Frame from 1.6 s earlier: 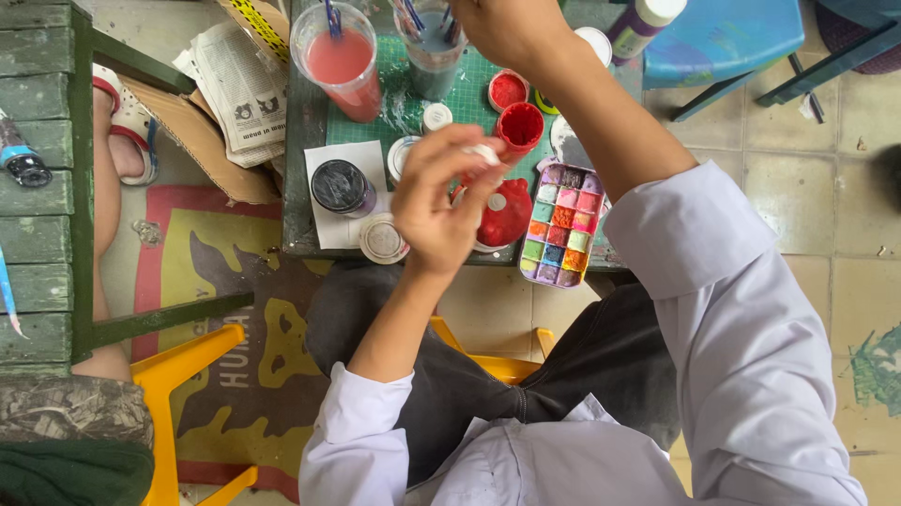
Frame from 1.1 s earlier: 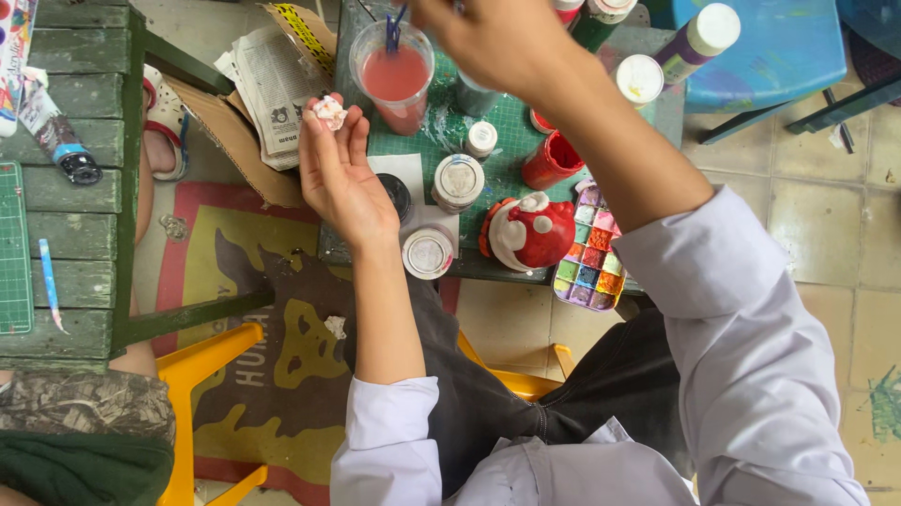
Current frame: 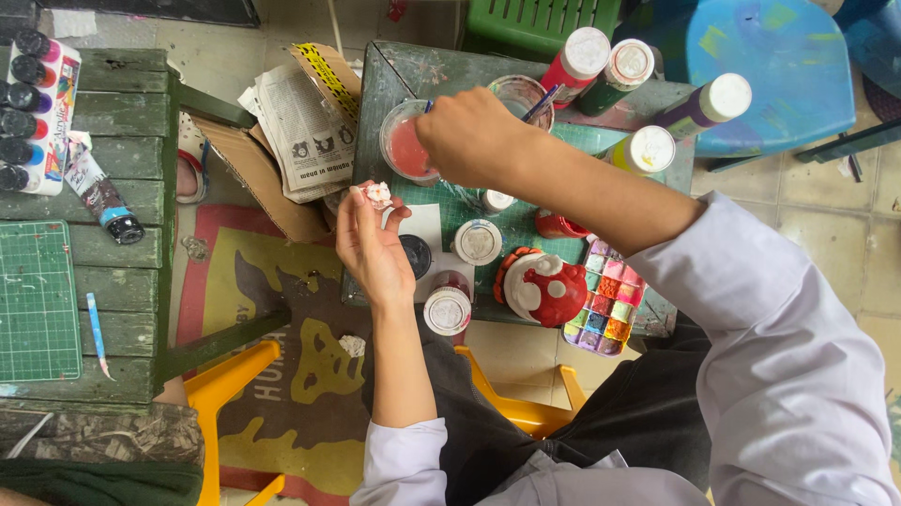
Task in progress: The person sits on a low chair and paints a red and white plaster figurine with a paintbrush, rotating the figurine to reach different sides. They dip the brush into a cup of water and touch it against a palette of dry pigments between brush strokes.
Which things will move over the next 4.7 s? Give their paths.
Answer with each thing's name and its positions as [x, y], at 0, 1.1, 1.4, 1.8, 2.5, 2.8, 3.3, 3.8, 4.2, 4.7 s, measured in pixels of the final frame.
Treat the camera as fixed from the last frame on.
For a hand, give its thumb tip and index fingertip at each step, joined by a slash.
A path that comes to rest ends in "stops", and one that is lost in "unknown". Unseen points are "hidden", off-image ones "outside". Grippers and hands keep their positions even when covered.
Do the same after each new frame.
thin blue paintbrush: [428, 107] [418, 110] [423, 110] [425, 112] [429, 116] [429, 121] [428, 129] [427, 137] hidden hidden
crumpled paint-stained white tissue: [377, 195] [406, 191] [407, 189] [397, 214] [411, 191] [404, 188] [398, 190] [390, 185] stops
left hand: [354, 198]/[367, 186] [410, 196]/[397, 174] [409, 198]/[401, 175] [388, 199]/[390, 193] [400, 187]/[405, 170] [390, 186]/[395, 169] [383, 188]/[380, 167] [402, 191]/[379, 163] [398, 190]/[377, 161] [382, 188]/[367, 171]
right hand: [444, 133]/[450, 129] [435, 133]/[444, 127] [436, 136]/[450, 132] [434, 137]/[445, 129] [446, 128]/[454, 130] [443, 132]/[455, 130] [444, 132]/[452, 127] [433, 143]/[452, 140] [416, 140]/[456, 134] [430, 130]/[464, 128]

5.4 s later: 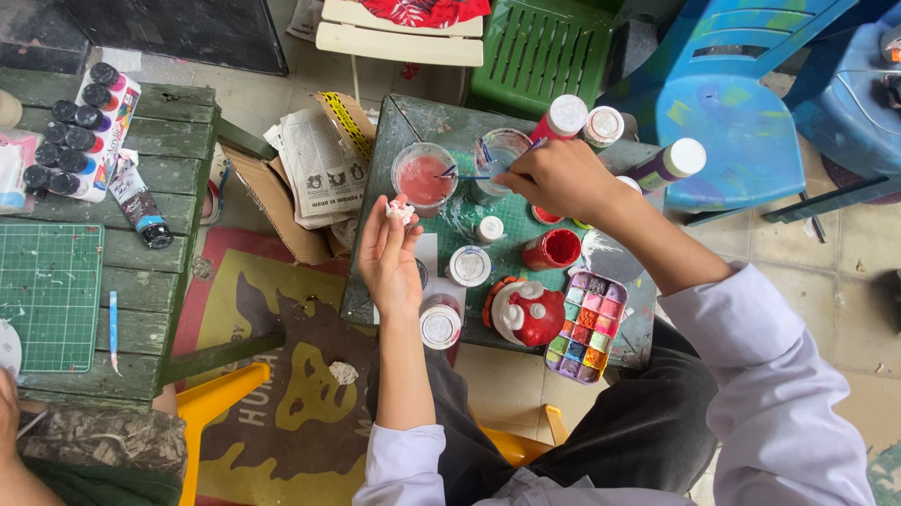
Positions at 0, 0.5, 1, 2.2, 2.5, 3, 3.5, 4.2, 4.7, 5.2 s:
thin blue paintbrush: [481, 177] [500, 174] [474, 236] [471, 266] [471, 270] [474, 276] [499, 282] [516, 303] [634, 256] [590, 266]
crumpled paint-stained white tissue: [400, 211] [425, 210] [444, 214] [431, 224] [428, 225] [434, 232] [424, 224] [416, 226] [443, 243] [475, 265]
left hand: [395, 218]/[386, 195] [422, 223]/[414, 195] [440, 229]/[437, 198] [424, 233]/[430, 216] [422, 233]/[428, 217] [428, 233]/[440, 232] [413, 232]/[423, 217] [413, 229]/[422, 226] [428, 242]/[452, 228] [461, 257]/[476, 237]
right hand: [500, 174]/[527, 181] [513, 188]/[530, 198] [504, 260]/[502, 273] [488, 289]/[493, 286] [485, 294]/[491, 294] [495, 296]/[491, 321] [526, 308]/[517, 324] [547, 325]/[542, 318] [655, 269]/[664, 263] [590, 271]/[596, 266]

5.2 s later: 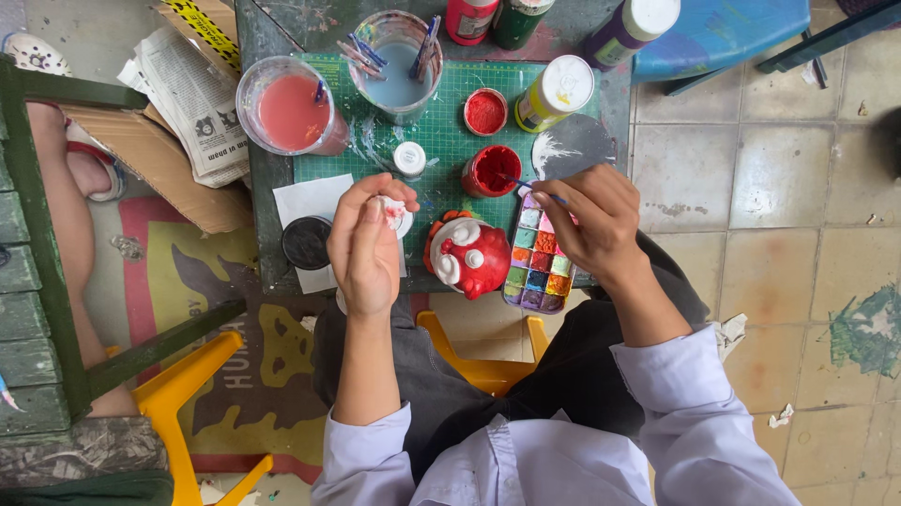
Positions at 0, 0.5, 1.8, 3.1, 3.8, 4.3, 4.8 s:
thin blue paintbrush: [535, 188] [534, 184] [631, 161] [601, 157] [616, 173] [607, 149] [618, 165]
crumpled paint-stained white tissue: [393, 214] [399, 235] [408, 276] hidden hidden hidden hidden
red and white plaster figurine: [467, 254] [467, 254] [467, 254] [469, 246] [477, 238] stops
left hand: [372, 208]/[386, 178] [382, 231]/[393, 198] [409, 306]/[420, 241] [498, 281]/[432, 220] [505, 269]/[455, 219] [507, 273]/[450, 215] [511, 266]/[452, 212]
right hand: [537, 193]/[542, 188] [525, 187]/[529, 176] [688, 146]/[666, 156] [637, 152]/[622, 149] [654, 175]/[642, 169] [637, 142]/[620, 147] [652, 168]/[638, 165]

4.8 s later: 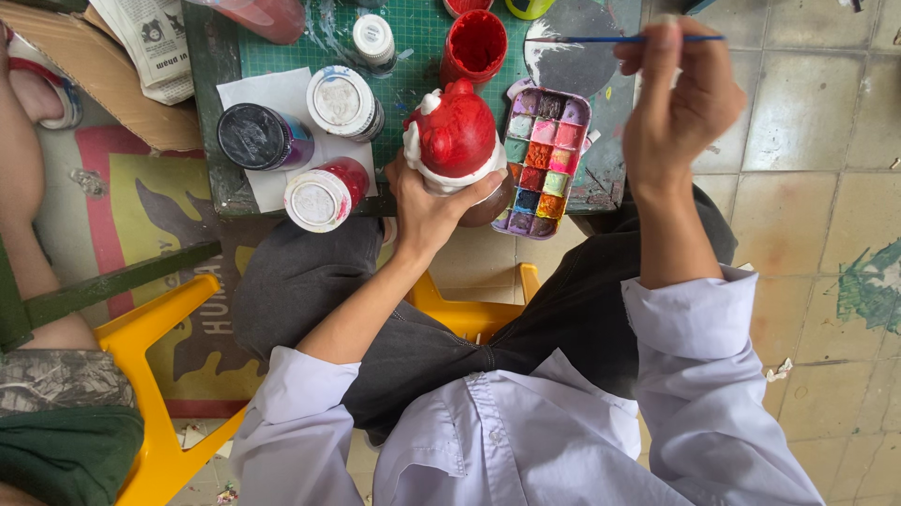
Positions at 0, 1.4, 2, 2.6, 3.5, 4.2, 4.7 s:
thin blue paintbrush: [625, 39] [515, 255] [539, 243] [573, 232] [641, 135] hidden hidden
left hand: [498, 184]/[432, 125] [504, 176]/[423, 117] [506, 182]/[451, 124] [502, 193]/[472, 153] [497, 194]/[440, 134] [490, 181]/[423, 128] [493, 180]/[435, 129]
right hand: [666, 38]/[649, 40] [537, 264]/[551, 247] [551, 263]/[564, 247] [576, 257]/[585, 246] [665, 146]/[659, 134] [487, 28]/[496, 23] [485, 42]/[493, 29]

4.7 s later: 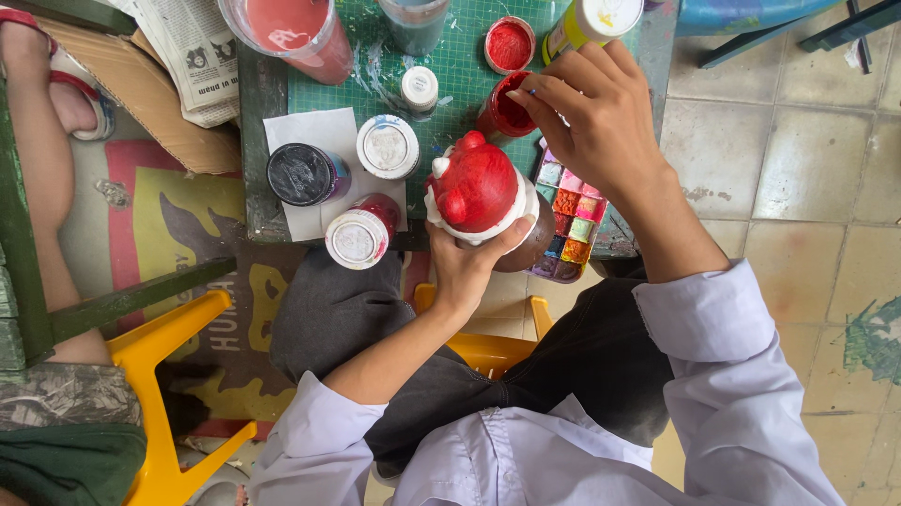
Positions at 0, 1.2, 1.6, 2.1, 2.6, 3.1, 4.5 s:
thin blue paintbrush: hidden [628, 246] [601, 290] [607, 298] [578, 311] [546, 324] [588, 345]
red and white plaster figurine: [483, 195] [492, 198] [495, 202] [500, 205] [499, 201] [498, 201] [505, 216]
left hand: [524, 226]/[468, 171] [521, 233]/[494, 187] [522, 245]/[497, 197] [528, 247]/[499, 196] [533, 237]/[508, 201] [537, 237]/[505, 199] [535, 266]/[502, 206]
right hand: [525, 97]/[534, 87] [682, 280]/[669, 259] [653, 292]/[637, 277] [611, 325]/[609, 306] [566, 348]/[580, 321] [566, 350]/[583, 322] [623, 364]/[623, 336]

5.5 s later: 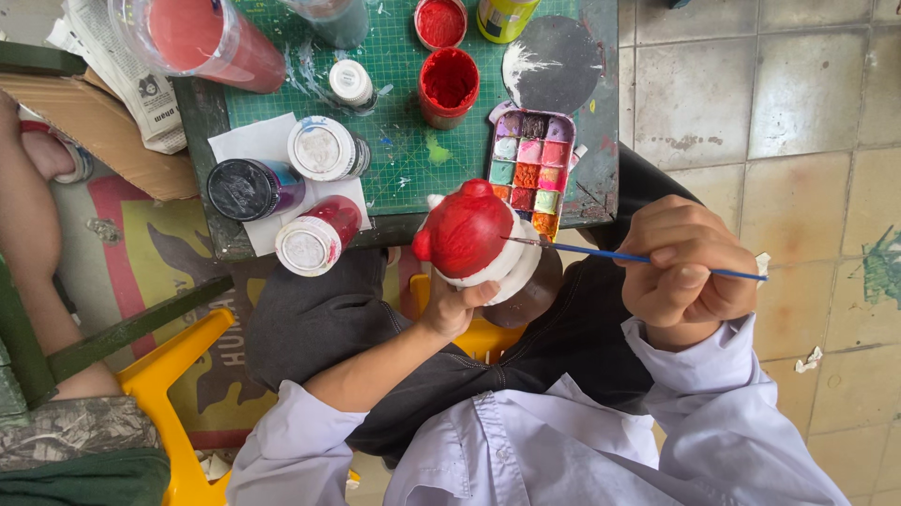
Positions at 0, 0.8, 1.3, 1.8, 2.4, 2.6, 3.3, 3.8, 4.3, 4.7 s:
thin blue paintbrush: [632, 257] [627, 270] [594, 299] [562, 289] [544, 304] [553, 290] [532, 301] [564, 125] [588, 83] [563, 84]
red and white plaster figurine: [481, 245] [491, 242] [491, 237] [477, 217] [475, 211] [472, 212] [473, 215] [455, 221] [483, 244] [489, 240]
left hand: [490, 290]/[481, 227] [507, 290]/[487, 222] [509, 284]/[486, 218] [495, 257]/[476, 210] [495, 248]/[479, 208] [495, 247]/[479, 206] [499, 255]/[475, 209] [479, 255]/[450, 205] [489, 304]/[485, 211] [502, 300]/[486, 196]
right hand: [696, 266]/[681, 246] [655, 302]/[631, 288] [614, 317]/[611, 302] [547, 333]/[561, 304] [537, 328]/[553, 304] [540, 323]/[556, 299] [549, 316]/[560, 297] [595, 135]/[590, 133] [637, 83]/[621, 69] [594, 76]/[586, 70]

